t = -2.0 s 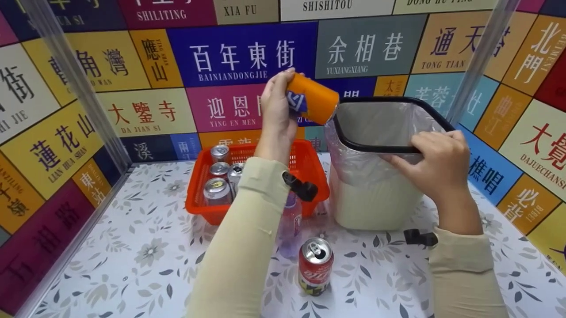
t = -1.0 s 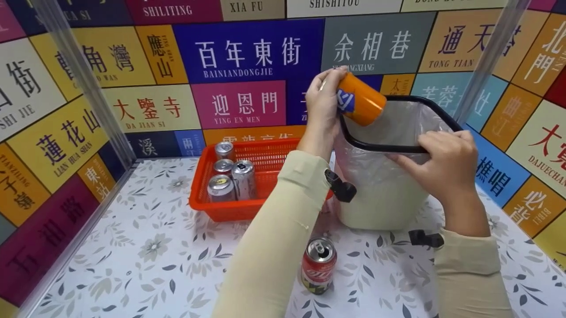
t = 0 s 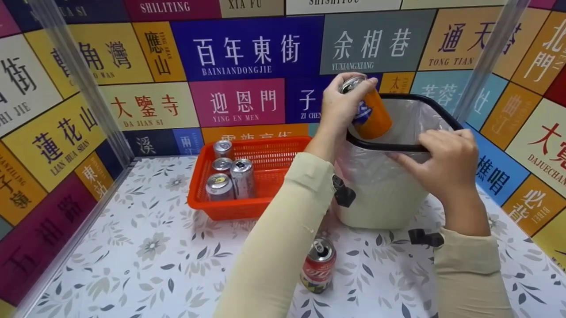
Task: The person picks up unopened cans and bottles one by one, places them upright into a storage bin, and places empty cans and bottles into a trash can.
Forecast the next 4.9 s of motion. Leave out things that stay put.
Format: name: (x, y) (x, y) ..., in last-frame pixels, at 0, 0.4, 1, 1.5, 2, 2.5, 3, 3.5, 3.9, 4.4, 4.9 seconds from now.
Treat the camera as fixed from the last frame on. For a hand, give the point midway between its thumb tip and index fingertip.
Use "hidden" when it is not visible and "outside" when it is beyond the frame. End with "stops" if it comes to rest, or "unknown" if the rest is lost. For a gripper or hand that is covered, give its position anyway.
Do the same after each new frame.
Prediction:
left hand: (375, 76) (383, 85) (387, 93) (388, 95) (390, 94) (390, 94) (390, 95) (390, 95) (389, 95) (383, 89) (368, 90)

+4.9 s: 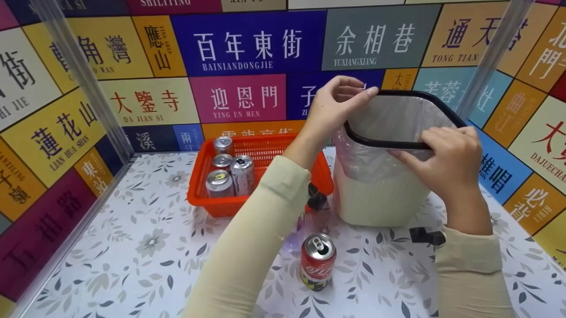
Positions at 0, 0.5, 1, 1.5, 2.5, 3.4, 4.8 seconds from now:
clear purple plastic bottle: (297, 229) (297, 229) (297, 229) (297, 229) (297, 229) (292, 218) (293, 200)
left hand: (372, 86) (344, 108) (316, 130) (288, 157) (278, 195) (301, 204) (313, 180)

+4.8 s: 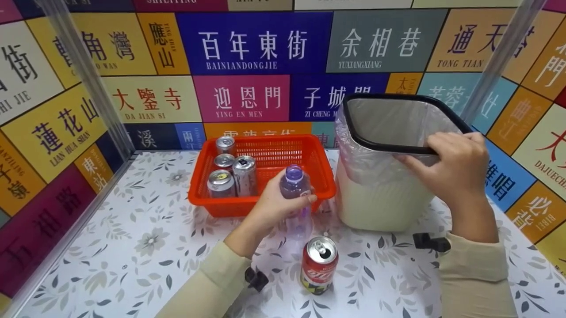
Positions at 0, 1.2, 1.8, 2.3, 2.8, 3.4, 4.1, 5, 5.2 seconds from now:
clear purple plastic bottle: (297, 202) (313, 144) (330, 111) (351, 90) (361, 82) (362, 95) (371, 106) (375, 109) (375, 109)
left hand: (316, 182) (327, 117) (343, 81) (360, 56) (365, 48) (367, 63) (387, 84) (392, 94) (392, 94)

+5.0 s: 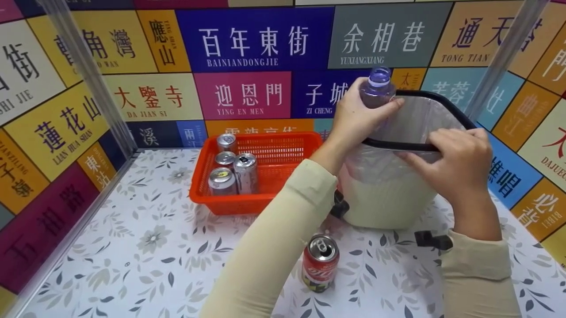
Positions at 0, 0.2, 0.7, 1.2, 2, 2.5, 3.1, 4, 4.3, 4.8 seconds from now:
left hand: (394, 91) (394, 90) (395, 89) (393, 88) (389, 86) (381, 86) (351, 100) (310, 153) (307, 179) (310, 203)

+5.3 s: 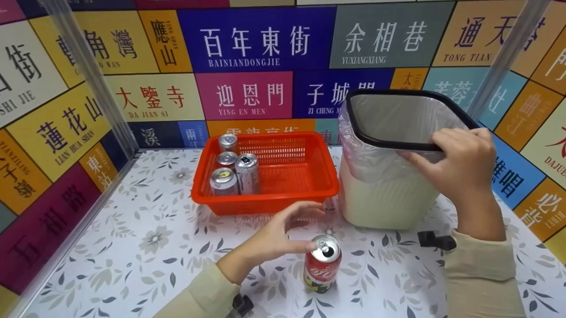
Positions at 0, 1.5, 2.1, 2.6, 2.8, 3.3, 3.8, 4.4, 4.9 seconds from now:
red Coca-Cola can: (322, 264) (322, 264) (323, 264) (321, 264) (320, 261) (312, 247) (303, 234) (294, 218) (292, 187)
left hand: (326, 220) (344, 248) (344, 255) (343, 254) (342, 252) (334, 231) (325, 219) (313, 199) (307, 165)

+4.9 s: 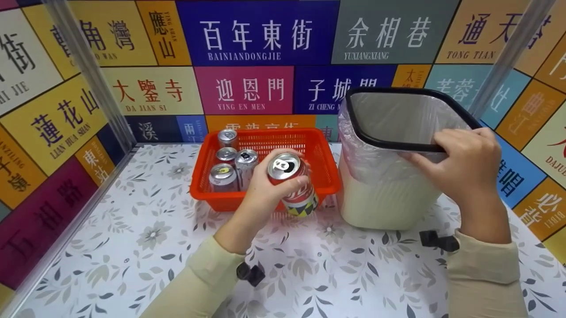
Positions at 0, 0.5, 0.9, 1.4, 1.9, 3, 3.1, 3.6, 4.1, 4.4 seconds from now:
red Coca-Cola can: (294, 185) (300, 159) (310, 136) (332, 109) (352, 88) (382, 105) stops
left hand: (309, 162) (312, 131) (318, 107) (332, 77) (351, 55) (401, 79) (405, 83) stops

